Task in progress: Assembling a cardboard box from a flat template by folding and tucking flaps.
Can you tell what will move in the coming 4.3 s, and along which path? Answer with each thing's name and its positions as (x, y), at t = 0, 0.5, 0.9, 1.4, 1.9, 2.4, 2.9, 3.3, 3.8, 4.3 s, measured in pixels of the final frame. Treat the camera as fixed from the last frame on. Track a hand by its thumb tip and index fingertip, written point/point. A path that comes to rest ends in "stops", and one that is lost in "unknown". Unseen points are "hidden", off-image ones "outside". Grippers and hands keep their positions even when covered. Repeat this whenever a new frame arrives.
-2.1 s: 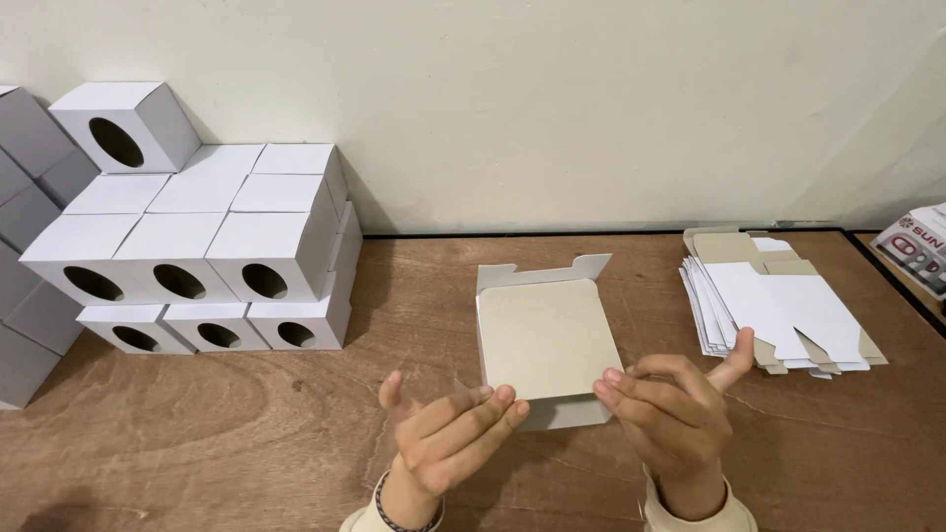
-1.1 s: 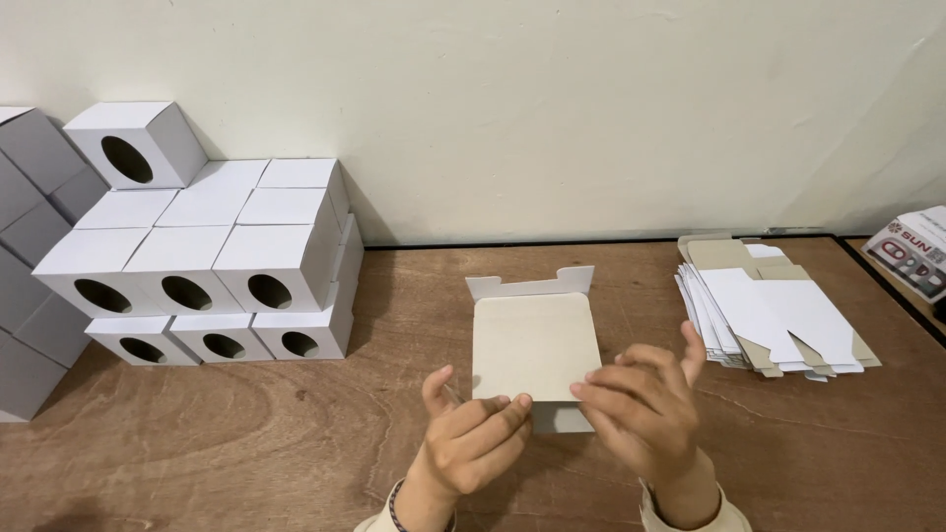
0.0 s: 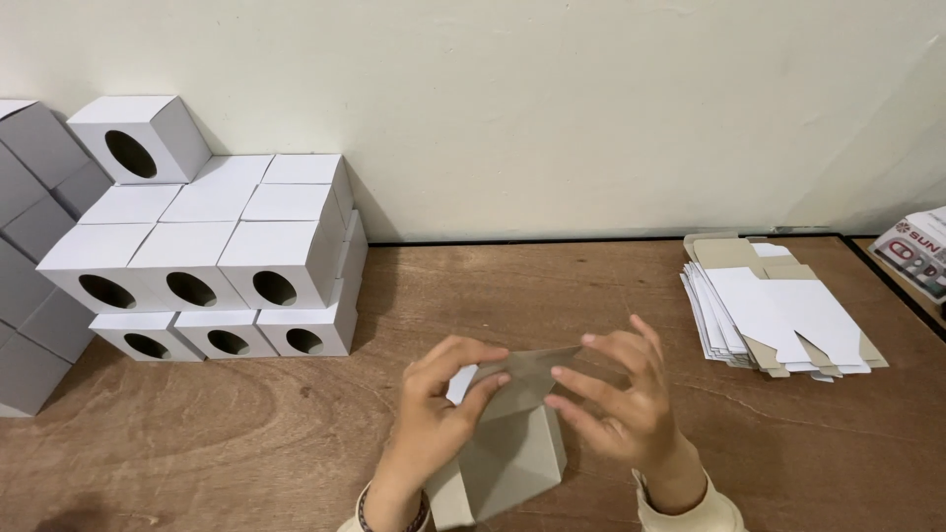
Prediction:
white cardboard box with oval window and flaps: (506, 432) (537, 423) (548, 441) (549, 466) (555, 481) (544, 477) (547, 481) (529, 486) (532, 489) (538, 488)
left hand: (506, 373)/(510, 358) (528, 374)/(521, 352) (514, 377)/(544, 373) (546, 410)/(553, 367) (549, 436)/(565, 411) (536, 432)/(531, 436) (553, 449)/(535, 464) (535, 443)/(522, 450) stops
right hand: (550, 402)/(559, 378) (551, 387)/(570, 345) (539, 401)/(551, 335) (534, 433)/(572, 401) (553, 456)/(570, 437) (564, 434)/(569, 423) (561, 449)/(568, 454) (557, 446)/(602, 450) (556, 453)/(583, 451) (560, 440)/(564, 452)

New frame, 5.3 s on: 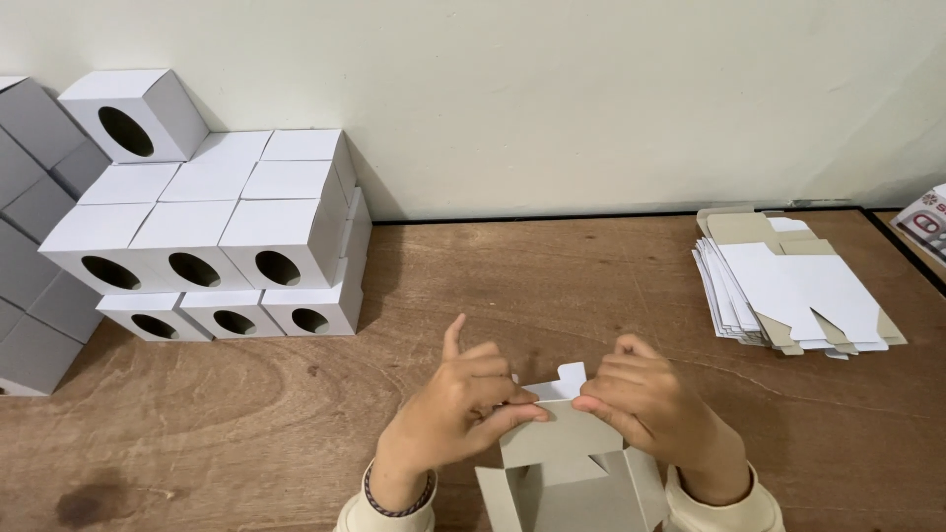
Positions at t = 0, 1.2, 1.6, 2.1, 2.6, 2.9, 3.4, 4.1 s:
white cardboard box with oval window and flaps: (565, 458) (565, 441) (568, 443) (561, 436) (577, 420) (605, 388) (499, 353) (512, 360)
left hand: (543, 422)/(523, 420) (553, 413)/(558, 391) (550, 410)/(551, 414) (541, 411)/(518, 414) (517, 392)/(498, 307) (555, 395)/(527, 316) (447, 344)/(435, 313) (436, 349)/(449, 338)
right hand: (576, 404)/(593, 412) (576, 405)/(592, 406) (568, 415)/(563, 403) (584, 425)/(592, 408) (683, 372)/(679, 378) (716, 362)/(703, 382) (727, 319)/(707, 318) (615, 439)/(624, 419)

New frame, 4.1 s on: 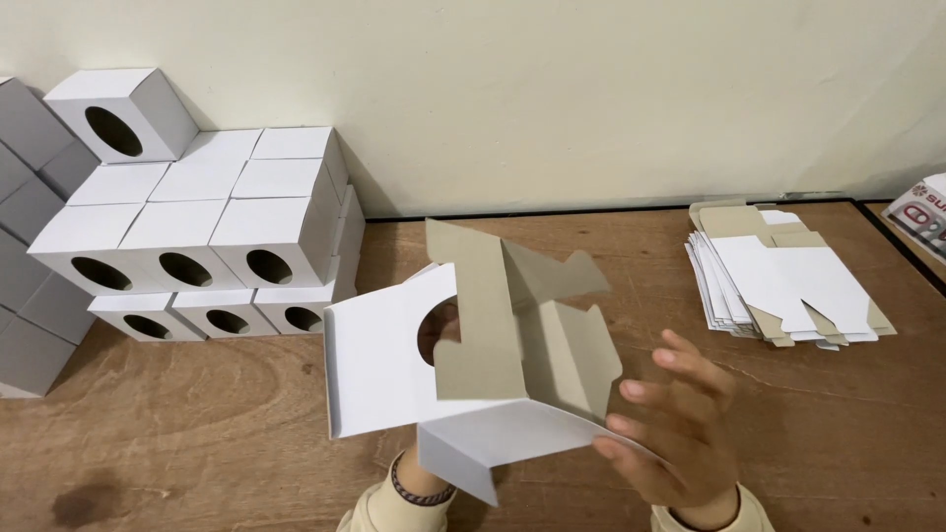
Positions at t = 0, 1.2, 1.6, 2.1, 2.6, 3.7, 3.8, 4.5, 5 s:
white cardboard box with oval window and flaps: (503, 362) (527, 378) (520, 376) (539, 380) (518, 370) (540, 372) (536, 368) (539, 363) (582, 339)
left hand: (428, 351)/(442, 340) (497, 415)/(542, 430) (523, 438)/(558, 448) (522, 463)/(579, 458) (545, 442)/(529, 455) (537, 434)/(541, 441) (546, 425)/(523, 437) (549, 425)/(529, 423) (582, 394)/(572, 357)
right hand: (602, 442)/(611, 422) (616, 445)/(579, 461) (597, 456)/(588, 429) (605, 448)/(601, 441) (563, 453)/(577, 438) (562, 458)/(590, 443) (555, 440)/(561, 430) (608, 434)/(620, 380) (651, 332)/(644, 298)

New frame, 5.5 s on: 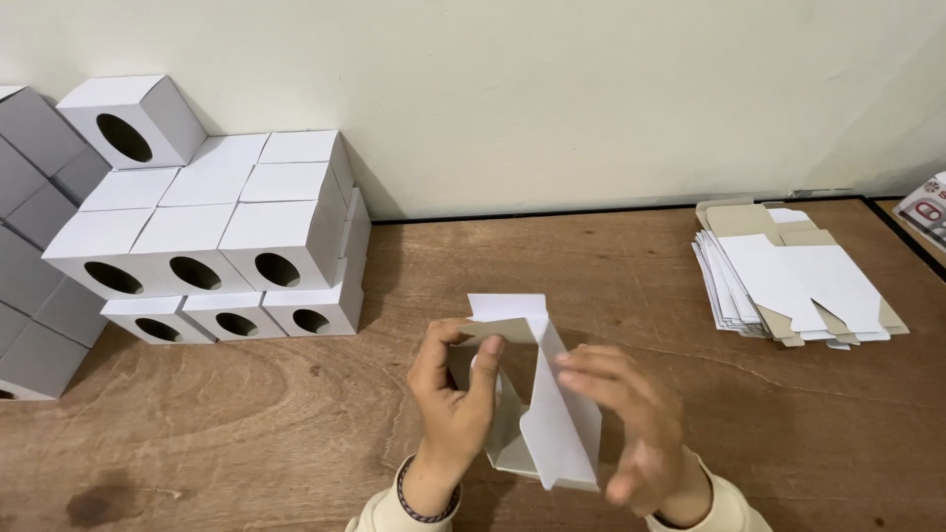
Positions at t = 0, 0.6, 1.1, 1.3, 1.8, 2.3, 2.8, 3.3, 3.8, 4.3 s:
white cardboard box with oval window and flaps: (535, 399) (557, 427) (550, 422) (548, 416) (545, 430) (539, 401) (551, 407) (547, 409) (549, 430) (557, 395)
left hand: (491, 341)/(482, 338) (522, 390)/(570, 373) (538, 390)/(560, 371) (551, 381)/(562, 367) (544, 388)/(560, 389) (539, 362)/(551, 382) (539, 368)/(548, 389) (533, 367)/(544, 390) (524, 385)/(537, 409) (567, 382)/(564, 390)
right hand: (623, 500)/(564, 381) (606, 363)/(604, 355) (575, 413)/(587, 361) (580, 402)/(586, 365) (584, 389)/(589, 398) (591, 372)/(583, 374) (587, 380)/(577, 383) (596, 386)/(597, 390) (579, 395)/(576, 394) (582, 384)/(589, 344)

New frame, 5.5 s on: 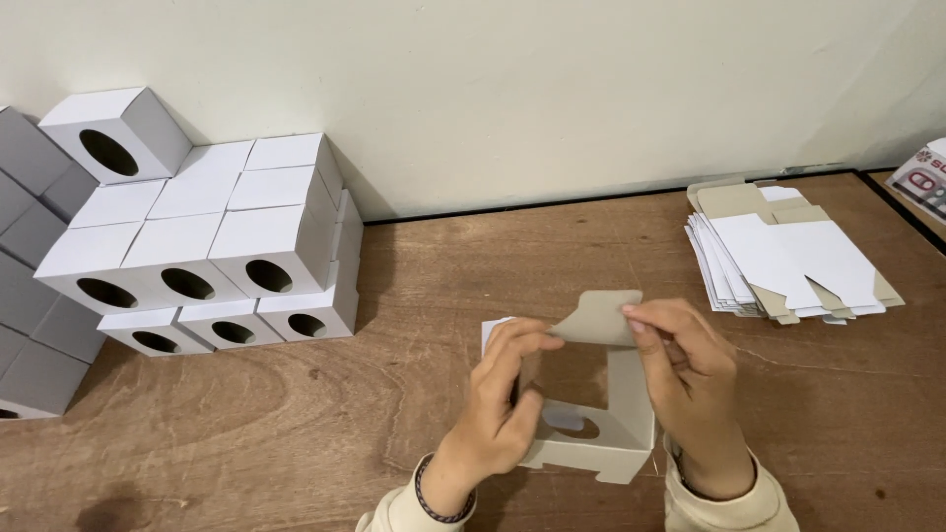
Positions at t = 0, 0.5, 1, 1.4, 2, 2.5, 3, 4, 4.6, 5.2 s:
white cardboard box with oval window and flaps: (579, 392) (584, 400) (573, 427) (569, 429) (532, 382) (529, 358) (566, 283) (542, 337) (539, 404) (543, 367)
left hand: (527, 387)/(557, 347) (546, 376)/(560, 337) (539, 372)/(540, 382) (523, 387)/(529, 395) (531, 362)/(531, 383) (525, 350)/(533, 361) (534, 346)/(519, 355) (515, 366)/(482, 394) (472, 363)/(461, 409) (469, 337)/(483, 347)
right hand: (637, 325)/(626, 313) (603, 360)/(589, 318) (575, 382)/(561, 351) (560, 385)/(561, 380) (577, 366)/(566, 363) (579, 343)/(573, 348) (614, 319)/(614, 331) (584, 348)/(576, 355) (588, 369)/(612, 409) (587, 376)/(607, 406)

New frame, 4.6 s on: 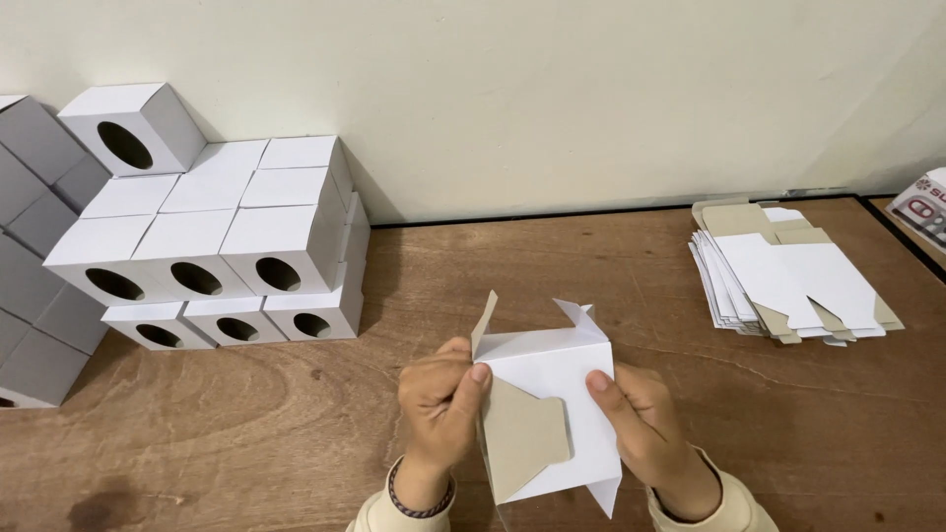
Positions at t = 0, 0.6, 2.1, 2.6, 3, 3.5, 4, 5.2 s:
white cardboard box with oval window and flaps: (547, 411) (551, 374) (568, 378) (586, 371) (625, 357) (619, 363) (524, 337) (493, 328)
left hand: (483, 367)/(469, 413) (478, 342)/(491, 352) (526, 384)/(493, 420) (540, 392)/(502, 431) (574, 414)/(531, 443) (556, 428)/(526, 421) (471, 341)/(492, 344) (548, 364)/(530, 348)
right hand: (596, 378)/(618, 419) (596, 385)/(614, 416) (624, 377)/(644, 421) (648, 376)/(635, 409) (691, 358)/(710, 416) (675, 373)/(670, 410) (562, 396)/(588, 408) (623, 344)/(643, 305)

